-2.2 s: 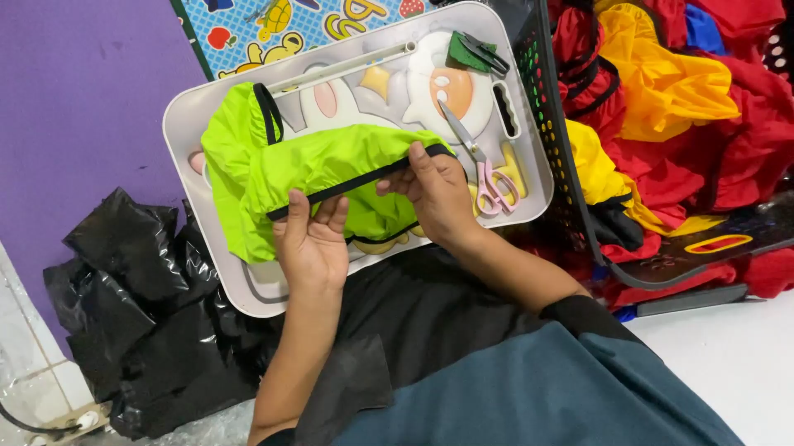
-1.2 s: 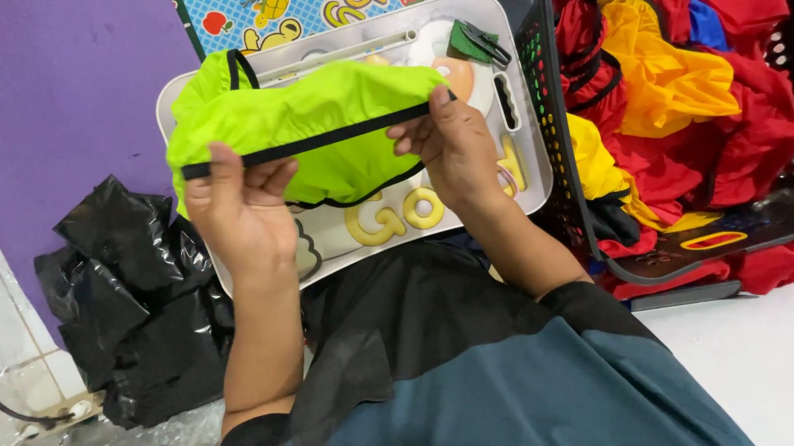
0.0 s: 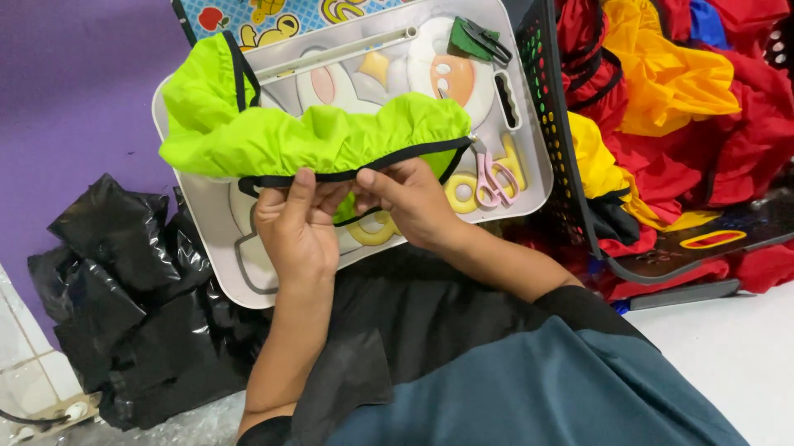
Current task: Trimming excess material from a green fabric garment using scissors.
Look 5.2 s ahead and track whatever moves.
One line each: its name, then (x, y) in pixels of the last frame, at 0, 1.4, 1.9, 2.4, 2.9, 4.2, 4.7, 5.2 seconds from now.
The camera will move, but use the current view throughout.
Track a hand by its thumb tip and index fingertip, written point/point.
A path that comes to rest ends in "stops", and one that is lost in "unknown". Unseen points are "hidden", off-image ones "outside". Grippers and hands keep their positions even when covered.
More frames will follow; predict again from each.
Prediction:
neon green fabric cover with black trim: (316, 136) (340, 126) (342, 128) (335, 133) (344, 140) (342, 142) (353, 140) (317, 157)
left hand: (302, 171)/(306, 177) (289, 179)/(317, 206) (323, 169)/(324, 161) (309, 174)/(296, 156) (348, 180)/(315, 162) (322, 167)/(321, 162) (325, 162)/(312, 154) (329, 162)/(304, 143)
right hand: (363, 175)/(358, 173) (405, 131)/(396, 142) (404, 133)/(395, 147) (391, 150)/(369, 151) (391, 157)/(409, 139) (368, 164)/(363, 156) (363, 163)/(356, 142) (350, 154)/(347, 130)

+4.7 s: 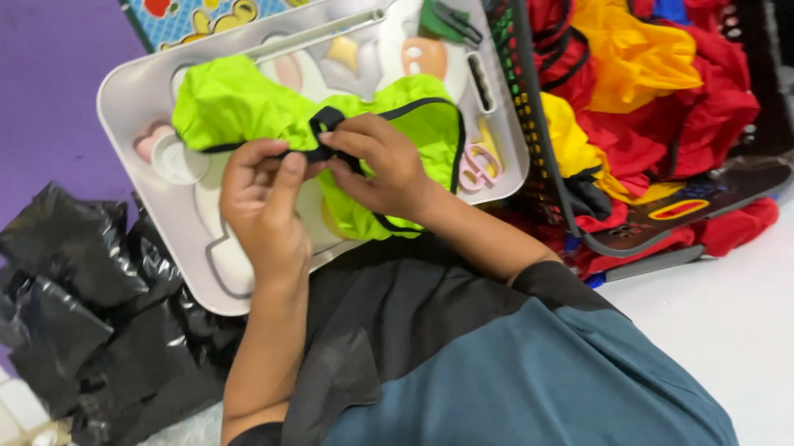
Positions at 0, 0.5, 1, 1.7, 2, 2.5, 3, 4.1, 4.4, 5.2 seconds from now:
neon green fabric cover with black trim: (320, 130) (282, 149) (311, 138) (292, 161) (289, 159) (281, 164) (278, 169) stops
pink-handled scissors: (473, 159) (473, 159) (473, 159) (446, 135) (445, 133) (426, 157) (395, 156) (391, 156) (390, 156) (384, 158)
left hand: (290, 155)/(275, 146) (296, 154)/(266, 134) (298, 152)/(271, 142) (268, 152)/(248, 141) (273, 152)/(252, 143) (280, 154)/(257, 146) (283, 153)/(270, 147) (292, 160)/(279, 155) stops
right hand: (332, 155)/(324, 132) (318, 145)/(313, 118) (329, 163)/(320, 134) (462, 170)/(474, 164) (466, 173)/(476, 166) (450, 204)/(444, 180) (431, 181)/(424, 167) (435, 173)/(430, 161) (432, 174)/(431, 160) (428, 174)/(423, 167)

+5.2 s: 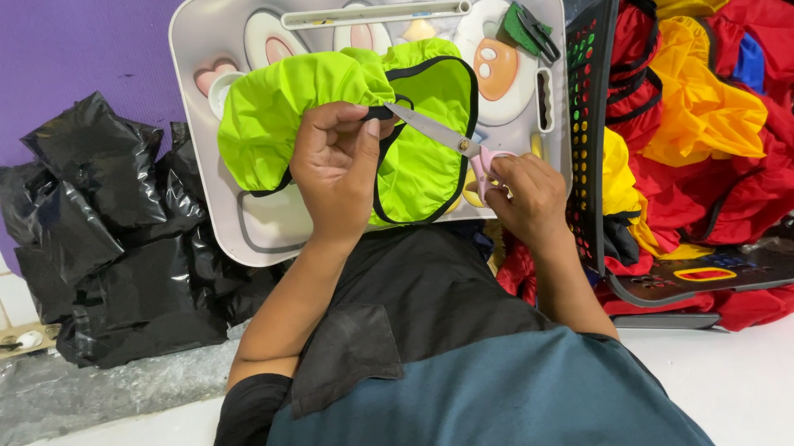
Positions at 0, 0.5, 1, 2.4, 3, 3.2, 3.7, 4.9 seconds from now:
neon green fabric cover with black trim: (354, 126) (355, 122) (358, 124) (350, 121) (364, 117) (363, 116) (370, 116) (411, 129)
pink-handled scissors: (464, 146) (469, 152) (463, 151) (523, 118) (460, 160) (445, 162) (469, 146) (522, 137)
left hand: (373, 123)/(364, 114) (373, 116)/(361, 106) (372, 117)/(361, 108) (365, 122)/(333, 108) (345, 114)/(333, 100) (348, 115)/(339, 102) (358, 117)/(354, 94) (364, 125)/(360, 112)
right hand: (488, 174)/(488, 166) (483, 186)/(488, 169) (485, 182)/(482, 170) (499, 159)/(518, 146) (466, 200)/(478, 181) (449, 199)/(467, 182) (476, 188)/(472, 178) (518, 189)/(526, 176)

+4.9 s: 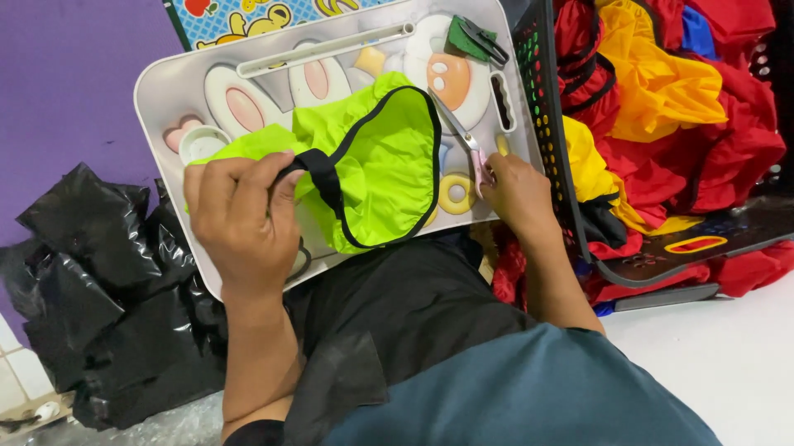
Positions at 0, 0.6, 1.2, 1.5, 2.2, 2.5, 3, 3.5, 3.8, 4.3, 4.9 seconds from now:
neon green fabric cover with black trim: (345, 161) (329, 155) (330, 183) (330, 175) (331, 177) (336, 174) (346, 171) (344, 166) (346, 164) (350, 156) (340, 163)
pink-handled scissors: (469, 141) (423, 141) (423, 141) (423, 141) (423, 141) (423, 141) (423, 141) (423, 141) (442, 142) (449, 139) (463, 127)
left hand: (299, 165)/(291, 155) (320, 180)/(301, 182) (284, 189)/(299, 183) (295, 188)/(310, 192) (311, 182)/(317, 191) (315, 177)/(320, 177) (341, 188)/(333, 171) (333, 175)/(320, 168) (334, 169)/(319, 161) (314, 156)/(304, 143) (272, 156)/(287, 145)
right hand: (488, 186)/(493, 172) (456, 179)/(466, 153) (393, 158)/(377, 144) (364, 126)/(367, 104) (355, 189)/(347, 171) (364, 177)/(358, 161) (364, 176)/(365, 161) (480, 151)/(486, 138) (485, 176)/(491, 160) (477, 181)/(487, 165) (494, 176)/(498, 152)

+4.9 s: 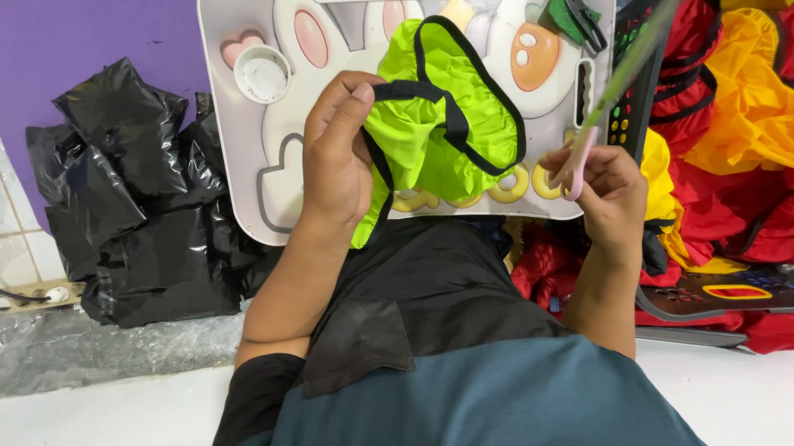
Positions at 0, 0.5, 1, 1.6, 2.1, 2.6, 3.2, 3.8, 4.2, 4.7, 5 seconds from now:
pink-handled scissors: (598, 114) (584, 130) (492, 161) (485, 163) (496, 166) (493, 167) (505, 165) (508, 157) (494, 169) stops
left hand: (364, 96)/(383, 88) (409, 115)/(389, 114) (401, 117)/(385, 102) (406, 109)/(401, 106) (410, 112)/(404, 111) (409, 113)/(406, 113) (404, 107)/(396, 109) (412, 108)/(399, 107) (402, 120)/(383, 115) (409, 117)/(398, 114) (405, 118)/(408, 123)
right hand: (564, 178)/(574, 155) (538, 199)/(577, 169) (471, 227)/(507, 192) (487, 212)/(505, 190) (503, 215)/(512, 192) (500, 208)/(513, 195) (485, 223)/(517, 196) (494, 206)/(514, 187) (476, 226)/(510, 195) (492, 214)/(510, 191) (497, 216)/(520, 194)

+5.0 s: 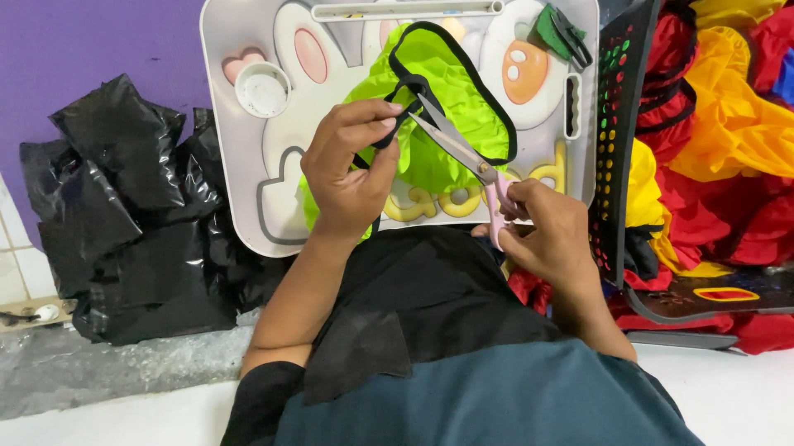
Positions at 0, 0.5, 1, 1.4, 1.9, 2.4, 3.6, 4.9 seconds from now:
neon green fabric cover with black trim: (422, 114) (422, 116) (421, 114) (421, 112) (439, 117) (453, 125) (436, 136) (393, 123)
pink-handled scissors: (483, 167) (485, 166) (483, 176) (487, 173) (481, 178) (568, 124) (536, 142) (537, 137)
left hand: (396, 126)/(398, 130) (392, 126)/(400, 132) (390, 128)/(403, 141) (389, 130)/(404, 142) (393, 134)/(405, 148) (400, 111)/(406, 101) (370, 88)/(364, 90) (321, 102)/(306, 100)
right hand: (489, 219)/(510, 197) (511, 208)/(517, 193) (501, 224)/(515, 208) (510, 214)/(517, 203) (501, 220)/(506, 208) (569, 186)/(583, 177) (535, 197)/(550, 187) (534, 198)/(553, 187)

